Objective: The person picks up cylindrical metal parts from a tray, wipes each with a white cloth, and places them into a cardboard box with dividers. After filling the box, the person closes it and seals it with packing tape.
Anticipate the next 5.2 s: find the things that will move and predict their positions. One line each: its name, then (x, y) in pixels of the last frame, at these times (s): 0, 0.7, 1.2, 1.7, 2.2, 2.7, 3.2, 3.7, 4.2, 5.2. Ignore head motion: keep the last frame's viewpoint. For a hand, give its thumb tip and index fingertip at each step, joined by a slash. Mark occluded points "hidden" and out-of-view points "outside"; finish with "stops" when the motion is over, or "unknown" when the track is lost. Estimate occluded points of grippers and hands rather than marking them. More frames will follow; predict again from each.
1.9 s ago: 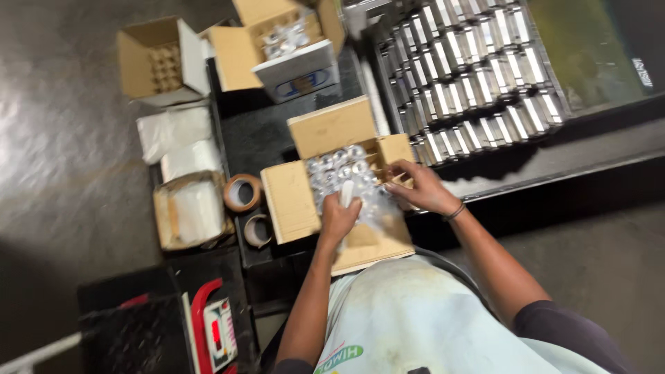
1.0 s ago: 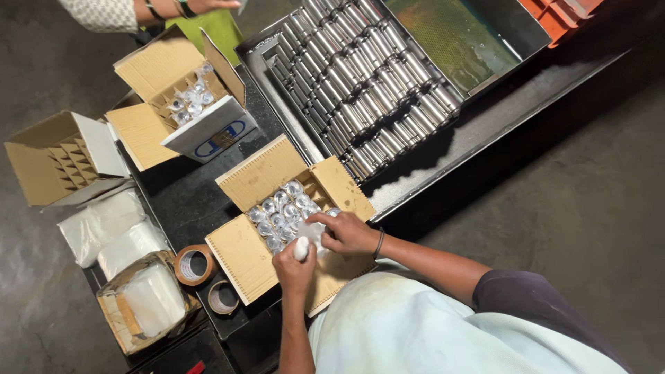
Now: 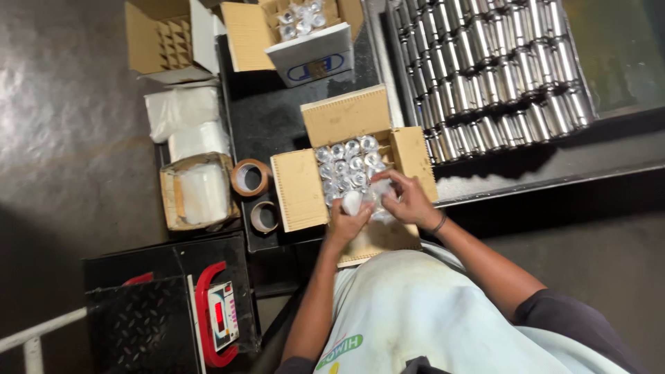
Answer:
white bundle of plastic sleeves: (351, 204) (353, 193) (347, 225) (340, 229) (362, 195) (350, 195) (375, 205) (350, 224) (351, 220) (366, 200)
shiny metal cylinder: (396, 191) (392, 192) (392, 174) (384, 171) (391, 174) (391, 174) (391, 174) hidden hidden hidden
shiny metal cylinder: hidden hidden hidden hidden (485, 137) (484, 137) (399, 196) (393, 158) (387, 149) (388, 157)
left hand: (369, 203)/(368, 199) (364, 191)/(362, 194) (346, 196)/(349, 200) (348, 210)/(350, 206) (373, 198)/(371, 193) (361, 195)/(355, 199) (387, 205)/(390, 201) (358, 203)/(357, 206) (357, 204)/(363, 201) (376, 200)/(374, 198)
right hand: (381, 204)/(372, 181) (406, 191)/(400, 195) (394, 183)/(400, 167) (376, 180)/(374, 168) (386, 205)/(388, 190) (476, 148)/(495, 147) (400, 202)/(393, 187) (390, 173)/(382, 158) (383, 142)/(373, 132) (386, 201)/(387, 178)

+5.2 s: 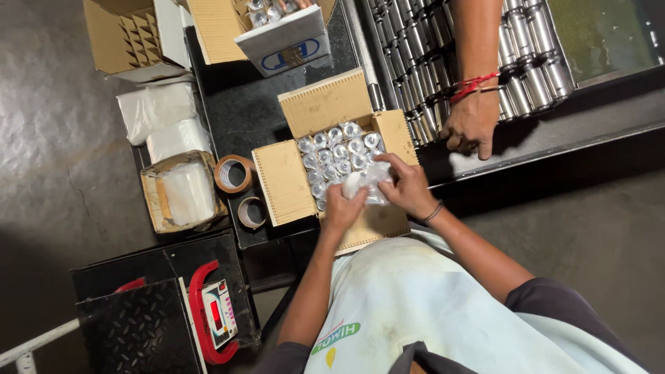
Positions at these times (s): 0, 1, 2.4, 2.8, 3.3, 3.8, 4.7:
white bundle of plastic sleeves: (353, 186) (328, 193) (365, 200) (331, 216) (310, 241) (310, 228) (318, 230)
shiny metal cylinder: hidden (427, 176) (380, 173) (373, 117) (381, 111) (370, 124) (362, 125)
left hand: (363, 186)/(361, 184) (338, 185)/(332, 186) (372, 183)/(376, 180) (332, 190)/(336, 198) (311, 214)/(315, 222) (321, 217)/(322, 224) (324, 229)/(320, 228)
right hand: (373, 186)/(372, 162) (417, 183)/(428, 166) (388, 173)/(384, 161) (372, 125)/(378, 114) (370, 107)/(379, 102) (373, 118)/(368, 117) (586, 201)/(516, 170)

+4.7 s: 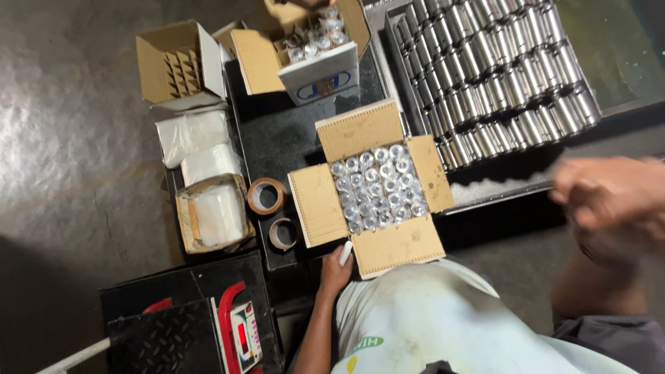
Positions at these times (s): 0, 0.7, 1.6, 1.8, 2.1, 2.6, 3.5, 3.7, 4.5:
white cardboard box with dividers: (379, 188) (378, 186) (366, 228) (361, 237) (359, 235) stops
white bundle of plastic sleeves: (345, 255) (351, 235) (308, 235) (302, 236) (304, 235) (339, 231) (350, 256) stops
thin roll of brown packing tape: (284, 234) (284, 234) (284, 234) (284, 234) (284, 234) (284, 234) (284, 234) (284, 234) (375, 222)
left hand: (351, 254)/(346, 252) (363, 238)/(363, 226) (337, 240)/(290, 211) (338, 242)/(283, 216) (331, 228)/(320, 215) (348, 226)/(347, 202) (363, 256)/(362, 237) (367, 251)/(360, 230) (372, 249)/(362, 233)
right hand: (648, 224)/(572, 194) (454, 203)/(435, 194) (397, 166)/(414, 139) (377, 234)/(380, 205) (375, 256)/(370, 229) (417, 233)/(430, 216) (373, 227)/(375, 221) (343, 211)/(345, 208) (371, 240)/(370, 225)

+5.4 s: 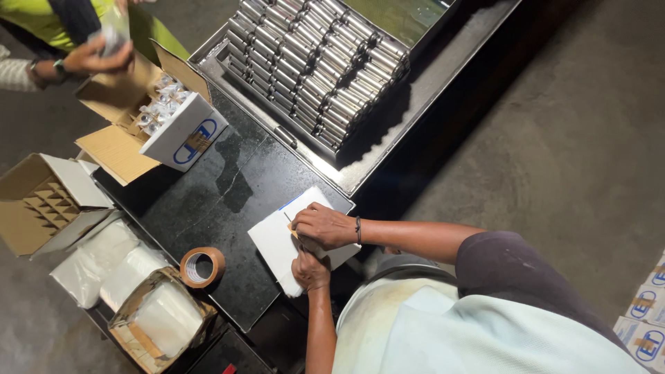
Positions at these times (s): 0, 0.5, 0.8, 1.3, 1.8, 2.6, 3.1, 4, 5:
white bundle of plastic sleeves: (304, 272) (306, 273) (303, 273) (314, 265) (305, 268) (304, 269) (310, 267) (317, 265) (311, 263)
left hand: (319, 245)/(308, 239) (317, 248)/(315, 245) (317, 244)/(311, 242) (319, 252)/(319, 254) (324, 244)/(313, 243) (322, 243)/(306, 235) (330, 238)/(307, 241) (334, 236)/(310, 250) (327, 232)/(296, 246)
right hand: (306, 241)/(299, 233) (316, 241)/(304, 236) (317, 241)/(305, 234) (338, 193)/(340, 182) (320, 246)/(305, 223) (308, 244)/(301, 236) (280, 215)/(279, 212) (275, 197)/(274, 193) (287, 204)/(291, 195)

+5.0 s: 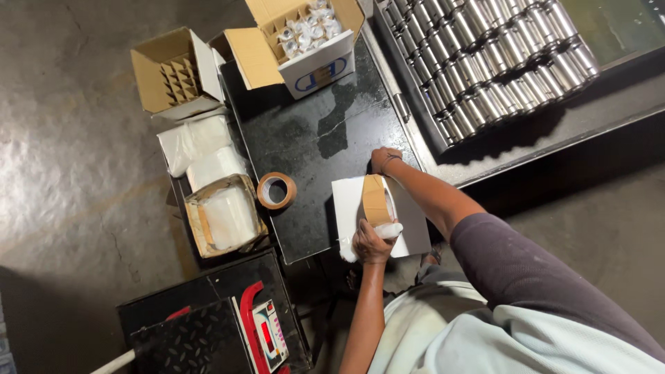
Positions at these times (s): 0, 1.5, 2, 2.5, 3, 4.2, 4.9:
white bundle of plastic sleeves: (371, 239) (380, 271) (337, 292) (333, 286) (347, 262) (368, 266) (310, 318)
thin roll of brown packing tape: (376, 206) (396, 254) (385, 265) (301, 232) stops
left hand: (399, 220)/(364, 216) (394, 256)/(390, 256) (348, 278)/(341, 283) (337, 277)/(336, 278) (344, 242)/(339, 234) (363, 258)/(367, 260) (298, 258)/(286, 240)
right hand: (373, 174)/(379, 167) (385, 258)/(388, 257) (358, 267)/(351, 265) (297, 257)/(277, 247) (386, 179)/(379, 146) (383, 169)/(379, 165) (383, 168)/(381, 163)

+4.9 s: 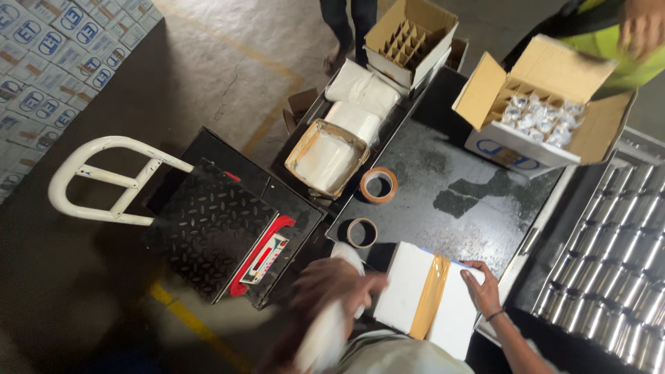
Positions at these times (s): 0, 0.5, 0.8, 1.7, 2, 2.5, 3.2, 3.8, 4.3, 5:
white cardboard box with dividers: (429, 298) (430, 295) (439, 299) (220, 249) (221, 247) (221, 247) (224, 243) (220, 239) (220, 238) (227, 239)
white bundle of plastic sleeves: (332, 317) (370, 311) (375, 308) (180, 277) (189, 297) (164, 291) (159, 232) (164, 239) (159, 244) (159, 249)
left hand: (367, 270)/(377, 252) (364, 285)/(368, 291) (373, 287)/(376, 291) (200, 257)/(207, 258) (201, 270)/(209, 270) (177, 265)/(184, 262) (170, 223)/(177, 217) (177, 229)/(181, 222) (176, 235)/(176, 227) (170, 234)/(174, 227)
right hand: (460, 267)/(462, 261) (465, 265)/(459, 260) (483, 263)/(462, 260) (247, 196)/(242, 202) (276, 216)/(275, 213) (294, 223)/(295, 220) (245, 200)/(243, 199) (244, 197)/(238, 197) (247, 197)/(244, 196) (263, 194)/(259, 191)

